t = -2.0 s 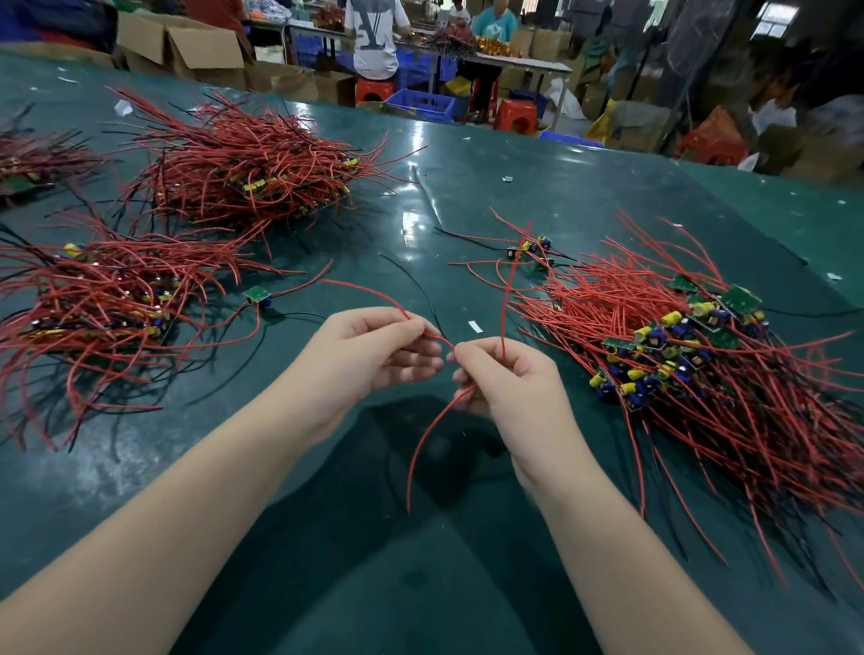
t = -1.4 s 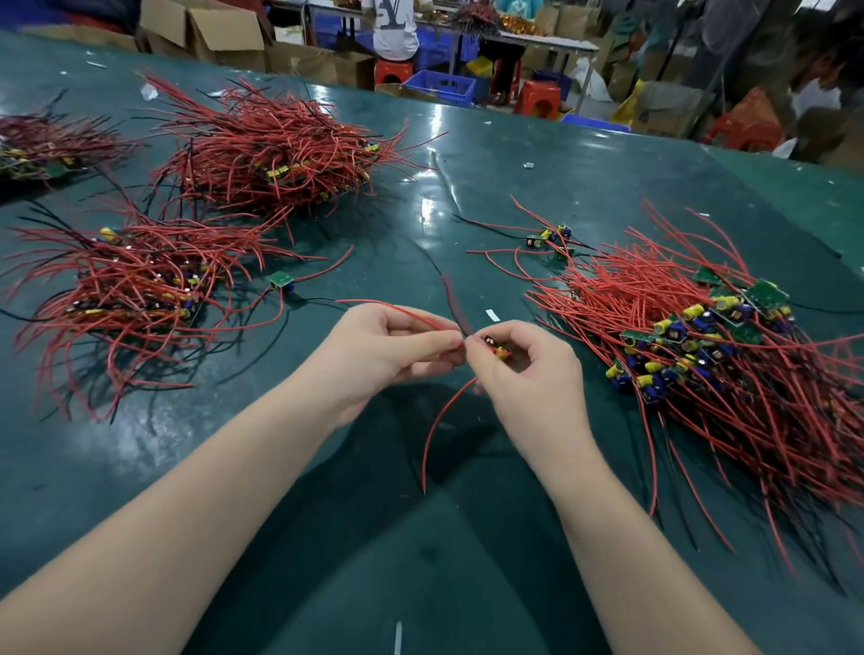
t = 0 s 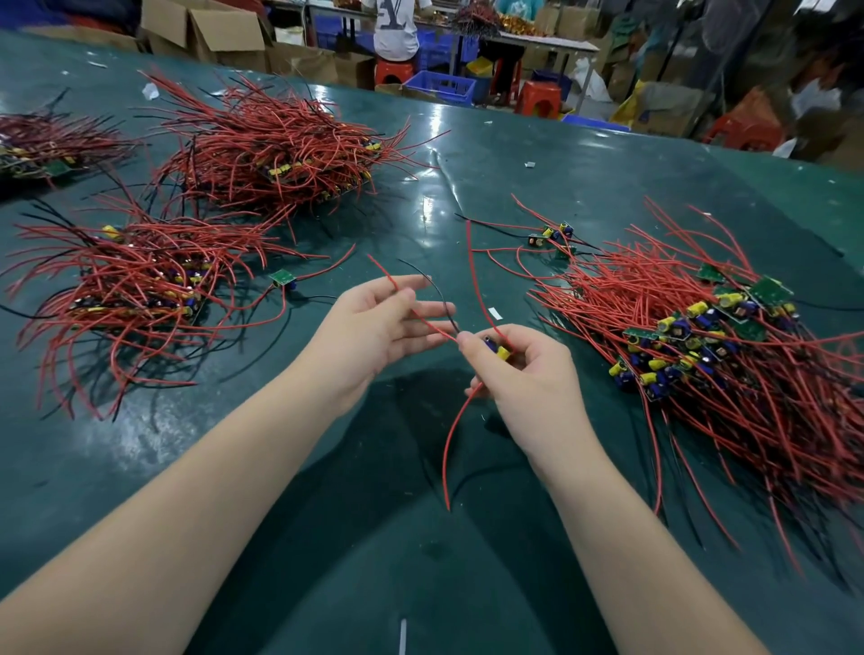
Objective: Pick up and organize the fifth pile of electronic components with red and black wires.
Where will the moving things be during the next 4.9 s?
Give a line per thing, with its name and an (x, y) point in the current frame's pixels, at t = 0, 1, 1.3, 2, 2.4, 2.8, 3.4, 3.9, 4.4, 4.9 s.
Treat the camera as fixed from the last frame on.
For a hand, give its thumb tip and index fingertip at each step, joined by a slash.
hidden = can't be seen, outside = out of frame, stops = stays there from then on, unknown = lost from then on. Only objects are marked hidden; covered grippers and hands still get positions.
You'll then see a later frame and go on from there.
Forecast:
small circuit board with red and black wires: (497, 351) (478, 354) (481, 359) (493, 354) (494, 349) (473, 362) (467, 378) (471, 368) stops
left hand: (412, 292)/(432, 280) (435, 283)/(460, 292) (424, 271)/(443, 282) (393, 256)/(418, 267) (440, 281)/(454, 282) (442, 307)/(459, 302) (450, 311)/(475, 311) (444, 315)/(461, 313) (446, 308)/(464, 318) (451, 315)/(465, 317)
right hand: (460, 334)/(463, 354) (454, 331)/(451, 343) (460, 330)/(456, 340) (470, 322)/(465, 329) (476, 316)/(469, 322) (459, 333)/(451, 339) (452, 351)/(445, 365) (454, 336)/(447, 361) (452, 345)/(446, 367) (449, 352)/(447, 374)

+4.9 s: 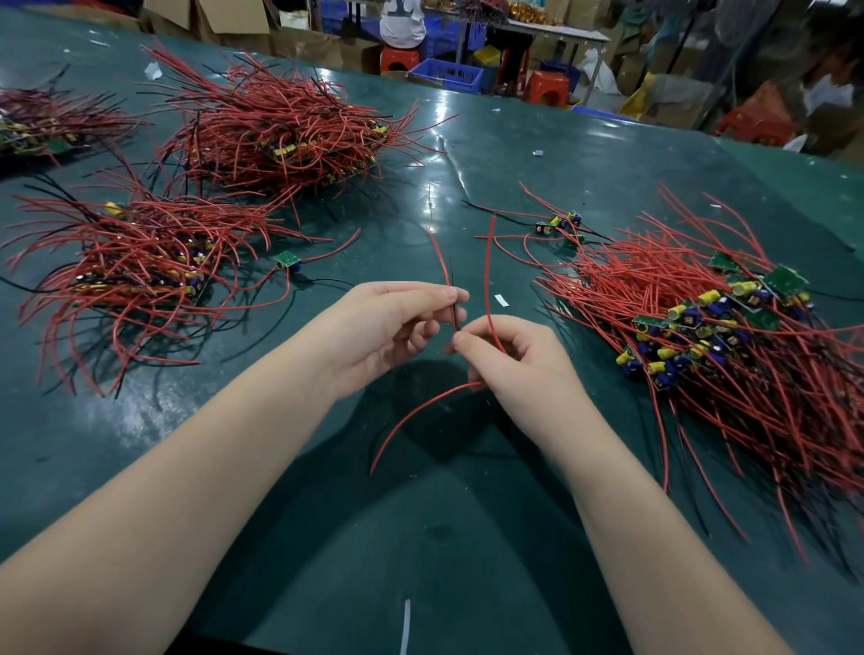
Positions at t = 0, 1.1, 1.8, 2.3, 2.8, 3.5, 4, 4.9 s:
small circuit board with red and black wires: (473, 357) (474, 357) (473, 359) (484, 362) (488, 373) (475, 373) (481, 365) (487, 341)
left hand: (458, 299)/(473, 301) (424, 264)/(439, 260) (403, 252)/(419, 254) (405, 241)/(425, 251) (396, 246)/(414, 256) (396, 237)/(412, 241) (413, 229)/(448, 254) (483, 332)/(487, 330)
right hand: (455, 337)/(453, 359) (451, 327)/(438, 348) (447, 327)/(430, 347) (453, 329)/(444, 354) (452, 325)/(429, 341) (448, 326)/(423, 341) (461, 314)/(439, 332) (506, 289)/(473, 279)

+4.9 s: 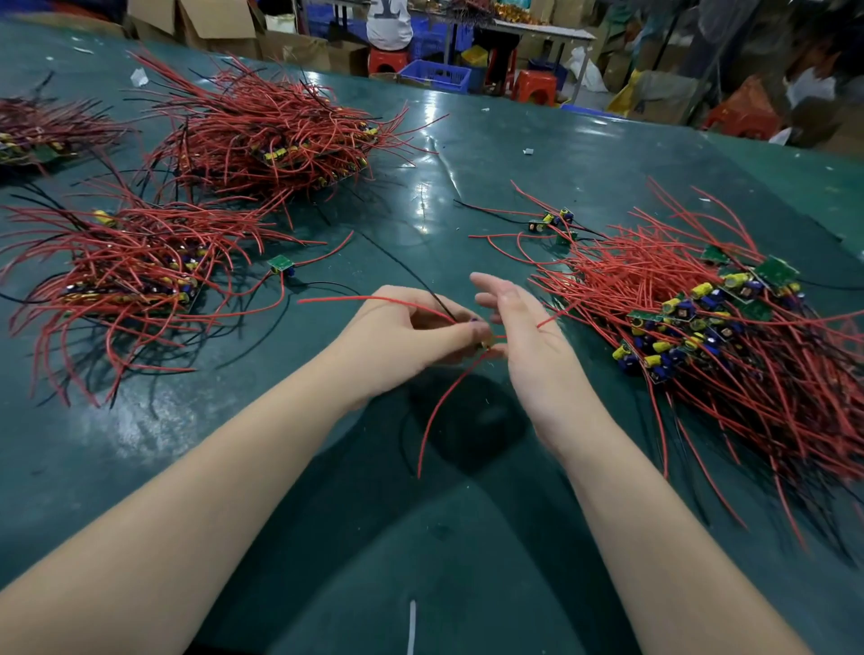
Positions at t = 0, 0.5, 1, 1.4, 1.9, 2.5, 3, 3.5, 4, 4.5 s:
small circuit board with red and black wires: (483, 340) (463, 280) (467, 286) (470, 277) (475, 285) (471, 289) (472, 292) (465, 286) stops
left hand: (479, 331)/(483, 329) (455, 273)/(469, 282) (460, 280)/(473, 284) (455, 272)/(476, 276) (460, 285)/(475, 278) (475, 299)/(473, 292) (467, 289)/(478, 297) (462, 282)/(468, 283) (463, 274)/(480, 286) (461, 276)/(470, 282)
right hand: (501, 287)/(468, 279) (487, 280)/(461, 286) (488, 292)/(485, 277) (509, 281)/(510, 268) (501, 287)/(504, 277) (491, 300)/(495, 292) (505, 300)/(493, 292) (498, 302)/(495, 299) (496, 309)/(486, 304) (503, 302)/(492, 296)

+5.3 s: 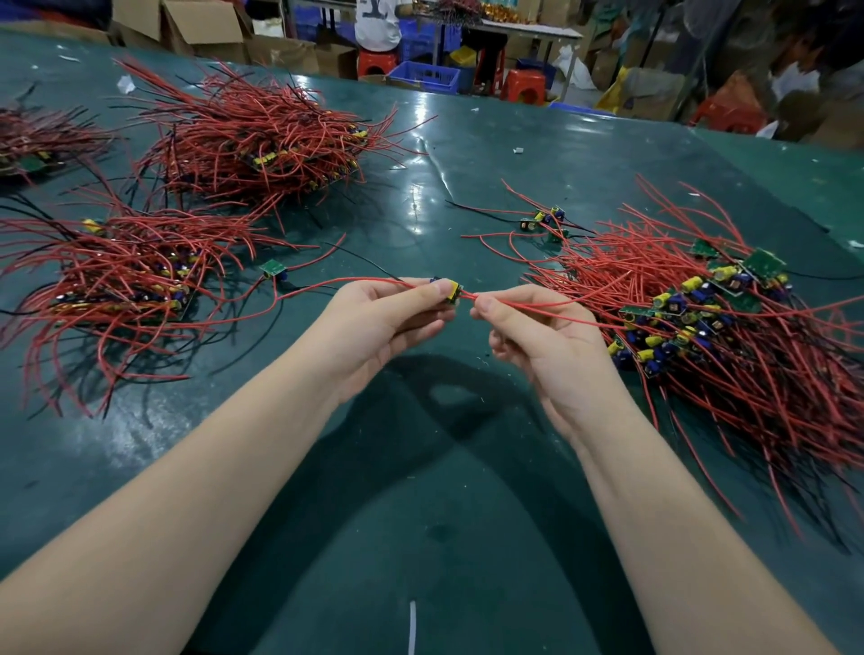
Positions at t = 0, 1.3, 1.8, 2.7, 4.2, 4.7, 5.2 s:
small circuit board with red and black wires: (450, 290) (453, 268) (441, 270) (422, 261) (437, 268) (426, 265) (433, 256)
left hand: (447, 285)/(451, 290) (445, 270)/(461, 267) (438, 265)/(453, 270) (416, 253)/(423, 258) (431, 263)/(443, 271) (420, 261)/(432, 266) (425, 249)/(440, 256)
right hand: (478, 303)/(479, 304) (496, 286)/(484, 287) (502, 286)/(498, 288) (528, 284)/(523, 299) (567, 263)/(557, 252) (566, 264)/(562, 264) (578, 255)/(567, 251)

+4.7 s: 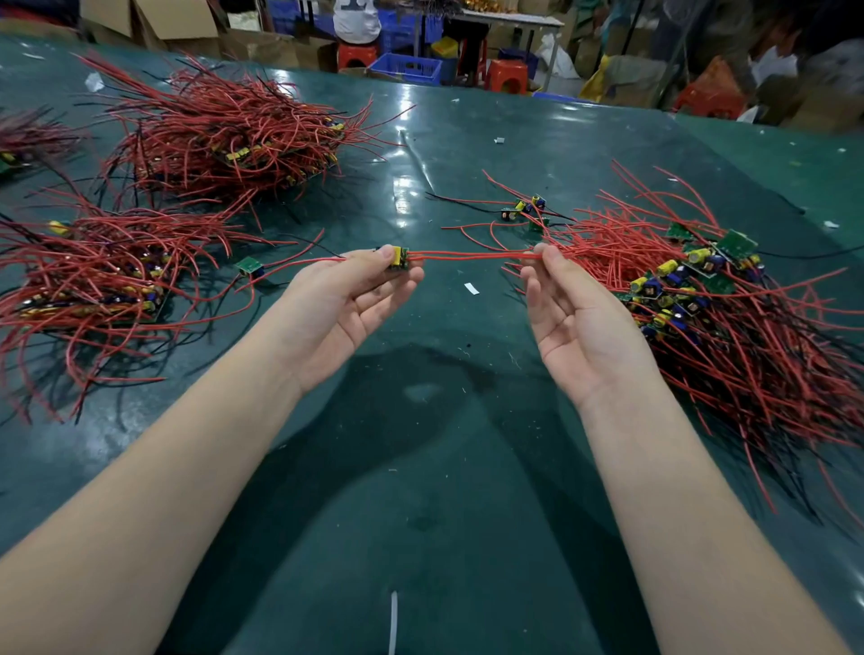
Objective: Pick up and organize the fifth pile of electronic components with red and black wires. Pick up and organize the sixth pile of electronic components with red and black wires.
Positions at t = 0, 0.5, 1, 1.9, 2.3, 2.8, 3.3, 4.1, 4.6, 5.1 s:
small circuit board with red and black wires: (398, 257) (405, 247) (427, 265) (718, 153) hidden hidden hidden (622, 256) stops
small circuit board with red and black wires: (251, 267) (251, 267) (251, 267) (251, 267) (251, 267) (251, 267) (251, 267) (277, 275) (376, 256) (417, 276)
left hand: (393, 253)/(405, 257) (397, 240)/(411, 246) (422, 263)/(434, 262) (449, 309)/(472, 309) (444, 310)/(469, 309) (438, 304)/(460, 300) (338, 283)/(355, 253) (276, 283)/(241, 275) (378, 268)/(381, 265) (413, 294)/(434, 285)
right hand: (540, 251)/(535, 251) (551, 241)/(540, 238) (467, 282)/(454, 259) (730, 106)/(719, 142) (619, 283)/(670, 225) (622, 302)/(651, 253) (485, 302)/(513, 207) (463, 313)/(477, 265) (432, 321)/(414, 319) (431, 278)/(423, 263)

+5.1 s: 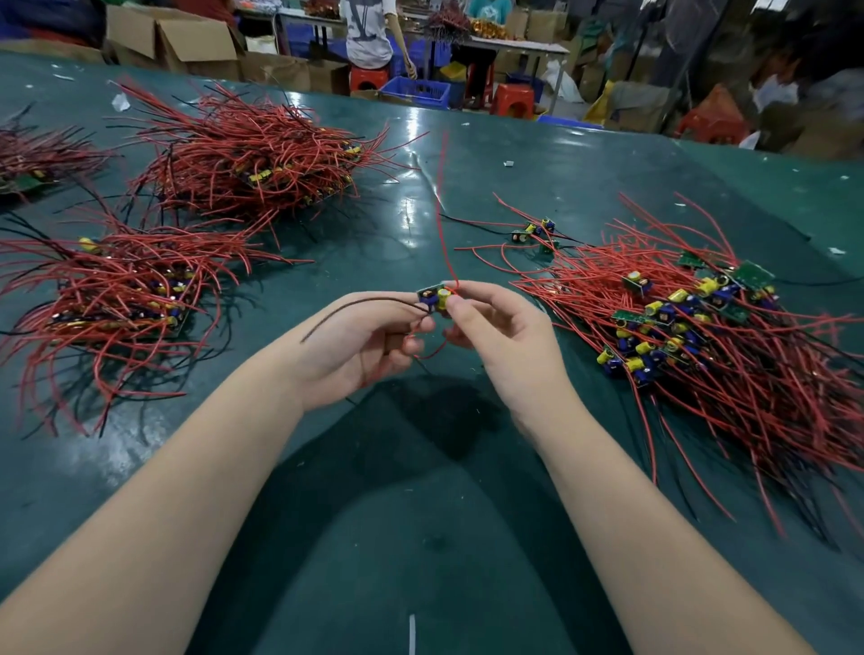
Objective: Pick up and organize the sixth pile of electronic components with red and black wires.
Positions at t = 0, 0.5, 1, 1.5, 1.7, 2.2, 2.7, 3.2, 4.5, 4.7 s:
small circuit board with red and black wires: (435, 298) (446, 297) (455, 288) (456, 305) (451, 306) (448, 302) (506, 282) (458, 308) (443, 319) (445, 316)
left hand: (430, 316)/(451, 307) (446, 295)/(446, 301) (418, 276)/(433, 275) (445, 308)/(449, 302) (443, 298)/(444, 291) (428, 292)/(437, 284) (414, 305)/(434, 290) (436, 277)/(463, 278) (420, 269)/(418, 265) (424, 276)/(429, 266)
right hand: (448, 301)/(441, 287) (460, 299)/(454, 286) (476, 297)/(471, 283) (452, 314)/(450, 301) (456, 314)/(446, 297) (450, 311)/(440, 292) (505, 276)/(500, 272) (460, 301)/(458, 303) (449, 311)/(438, 312) (440, 309)/(440, 300)

